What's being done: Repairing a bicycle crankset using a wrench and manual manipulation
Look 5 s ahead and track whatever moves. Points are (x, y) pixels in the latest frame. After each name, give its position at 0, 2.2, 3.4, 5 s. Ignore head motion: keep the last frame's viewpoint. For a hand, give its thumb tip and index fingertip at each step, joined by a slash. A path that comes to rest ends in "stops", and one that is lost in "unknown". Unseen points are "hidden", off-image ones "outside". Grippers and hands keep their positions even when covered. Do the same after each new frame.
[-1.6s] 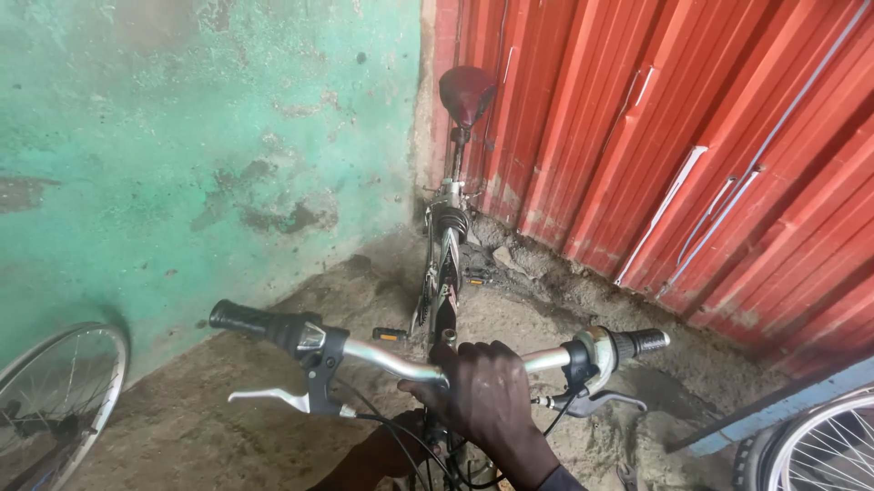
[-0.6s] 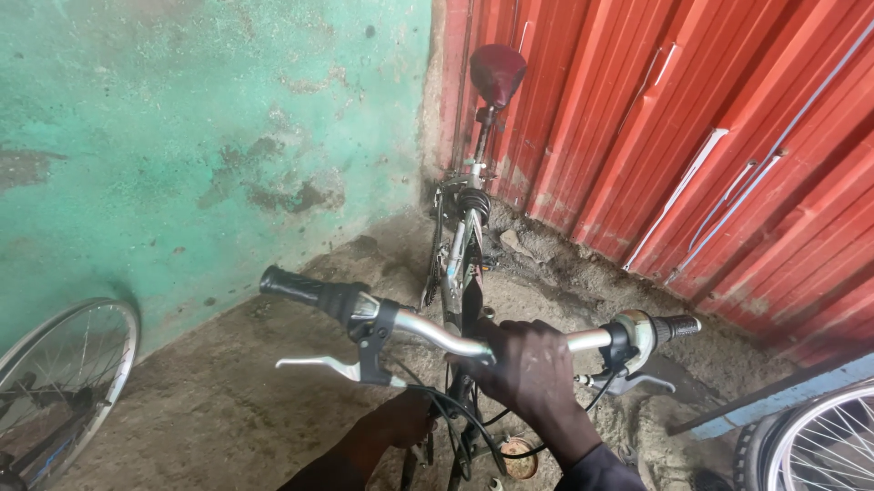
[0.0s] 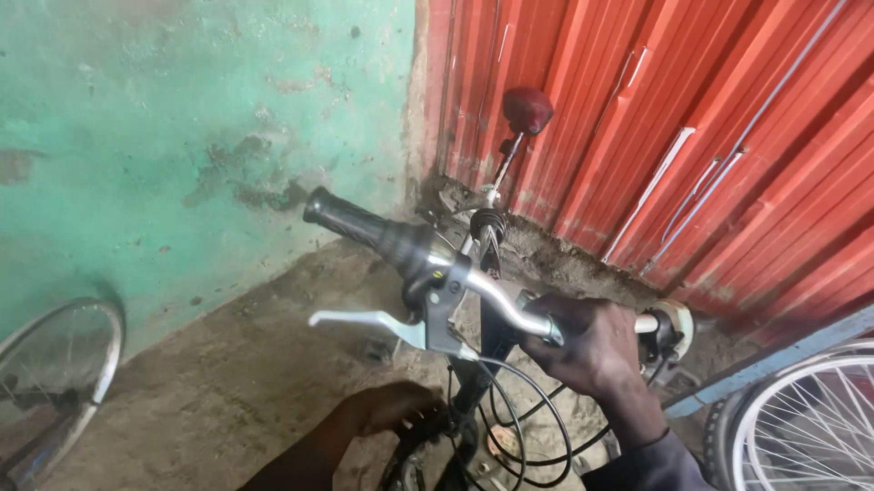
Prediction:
silver bicycle frame without wheels: (488, 273) (460, 149) (514, 236) (500, 352)
crankset with pedals: hidden (260, 23) (605, 153) (542, 297)
left hand: (442, 392)/(447, 415) (452, 190)/(429, 174) (486, 256)/(455, 223) (441, 307)/(444, 301)

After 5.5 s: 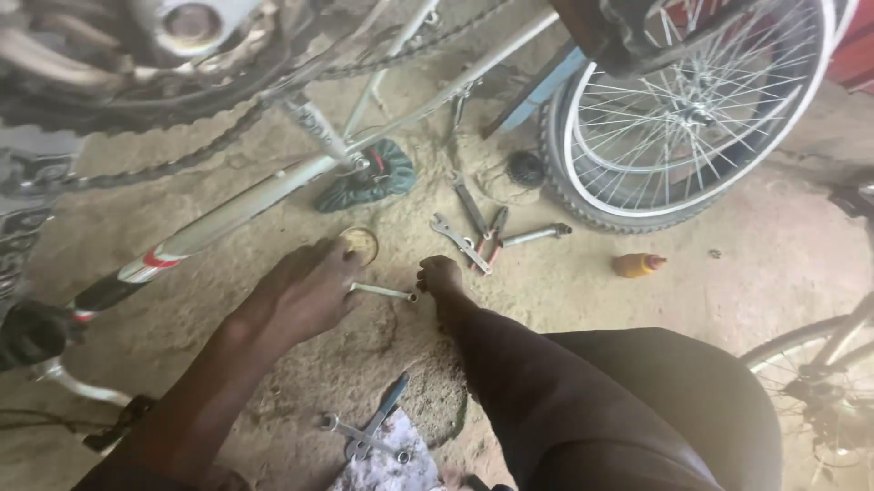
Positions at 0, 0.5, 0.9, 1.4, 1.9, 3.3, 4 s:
crankset with pedals: (184, 34) (184, 34) outside outside outside (230, 1) (242, 3)
left hand: (363, 292)/(352, 275) (367, 258)/(359, 228) (243, 351)/(223, 291) (78, 150)/outside (120, 130)/(118, 124) (33, 74)/(62, 84) (34, 68)/(61, 58)
right hand: (422, 265)/(418, 266) (474, 216)/(465, 211) (669, 50)/(660, 20) (279, 141)/(274, 143) (156, 149)/(124, 161) (253, 96)/(220, 175) (250, 63)/(216, 150)

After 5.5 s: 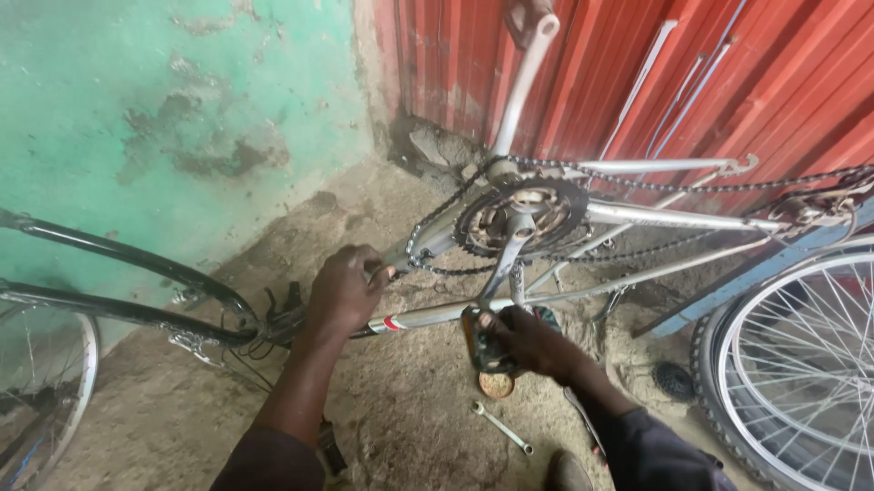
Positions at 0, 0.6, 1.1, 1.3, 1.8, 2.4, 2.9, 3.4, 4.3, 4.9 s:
crankset with pedals: (520, 218) (513, 221) (513, 221) (514, 218) (516, 221) (515, 218) (524, 220) (524, 221) (478, 289) (504, 217)
left hand: (387, 274)/(379, 266) (394, 319)/(388, 324) (298, 270)/(301, 263) (266, 251)/(288, 258) (354, 232)/(360, 242) (435, 315)/(436, 310) (435, 292)/(428, 283) (422, 290)/(419, 286) (485, 304)/(473, 306) (460, 293)/(450, 300)
right hand: (485, 315)/(496, 326) (496, 328)/(518, 314) (449, 334)/(451, 309) (602, 267)/(548, 266) (604, 260)/(579, 259) (514, 246)/(485, 255) (515, 246)/(480, 261) (480, 273)/(483, 293) (468, 335)/(464, 341) (450, 368)/(477, 354)

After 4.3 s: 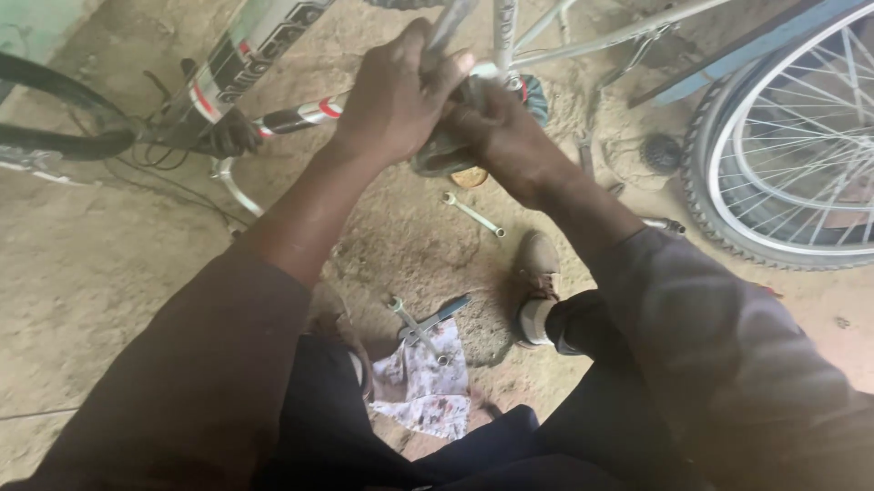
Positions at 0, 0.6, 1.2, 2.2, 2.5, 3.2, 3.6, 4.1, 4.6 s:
crankset with pedals: (451, 20) outside outside outside outside outside outside outside outside
metal tube with clamp head: (661, 224) (661, 224) (661, 224) (644, 221) (629, 183) (637, 16) outside outside outside
left hand: (463, 52)/(443, 61) (420, 31)/(404, 48) (471, 22)/(471, 31) (448, 40)/(446, 20) (441, 24)/(439, 28) (430, 5)/(433, 27) (449, 6)/outside (426, 10)/outside outside/(437, 3)
right hand: (437, 107)/(431, 117) (413, 161)/(452, 137) (622, 105)/(616, 101) (627, 207)/(638, 228) (622, 166)/(626, 146) (548, 34)/(526, 18) (506, 11)/(503, 34) outside outside/(493, 19)

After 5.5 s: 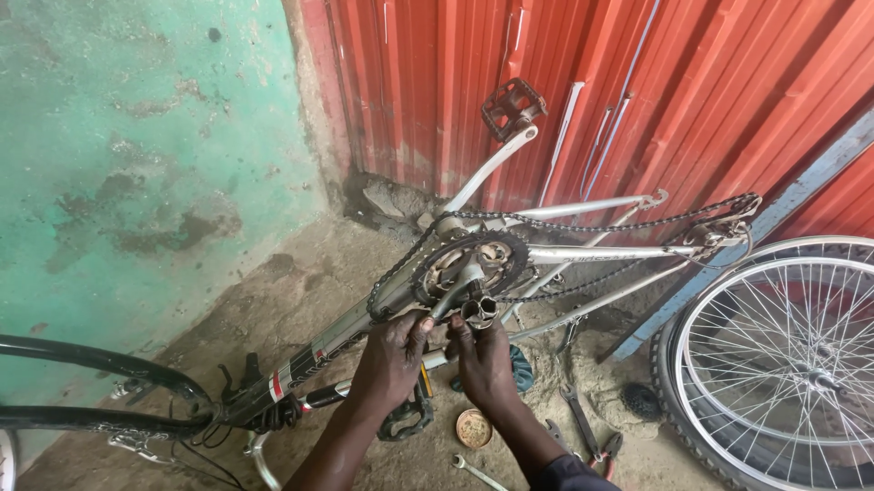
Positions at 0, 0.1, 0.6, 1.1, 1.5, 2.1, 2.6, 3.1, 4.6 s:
metal tube with clamp head: (477, 325) (482, 324) (494, 322) (499, 343) (488, 343) (605, 286) (686, 244) (664, 242) (599, 239)
left hand: (424, 329)/(413, 314) (420, 333)/(411, 314) (414, 321)/(421, 320) (407, 329)/(408, 326) (468, 390)/(455, 372) (439, 351)/(429, 356) (487, 337)/(480, 326) (494, 338)/(495, 329) (432, 353)/(426, 348)
right hand: (456, 320)/(457, 315) (464, 321)/(474, 305) (488, 327)/(496, 287) (512, 314)/(492, 333) (519, 302)/(487, 300) (609, 260)/(599, 252) (680, 253)/(628, 256) (646, 238)/(601, 262) (585, 277)/(589, 221)

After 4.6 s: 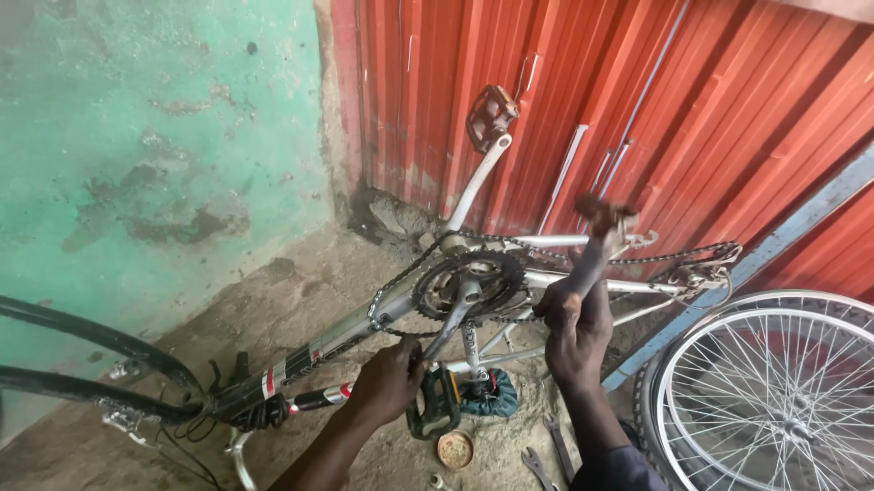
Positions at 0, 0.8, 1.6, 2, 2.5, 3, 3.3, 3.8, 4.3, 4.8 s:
metal tube with clamp head: (587, 266) (577, 335) (584, 259) (540, 300) (625, 269) (481, 347) (472, 353) (478, 335) (488, 333) (489, 329)
left hand: (424, 362)/(419, 358) (404, 359)/(402, 349) (415, 341)/(410, 341) (405, 340)/(403, 350) (406, 312)/(404, 307) (451, 344)/(458, 349) (436, 336)/(429, 364) (422, 334)/(418, 353) (418, 333)/(409, 336) (422, 332)/(413, 344)
right hand: (573, 298)/(580, 250) (527, 292)/(518, 290) (569, 275)/(557, 259) (530, 308)/(523, 302) (633, 289)/(594, 270) (486, 341)/(495, 325) (492, 320)/(468, 334) (491, 313)/(467, 325) (469, 302)/(465, 319) (460, 305)/(466, 313)

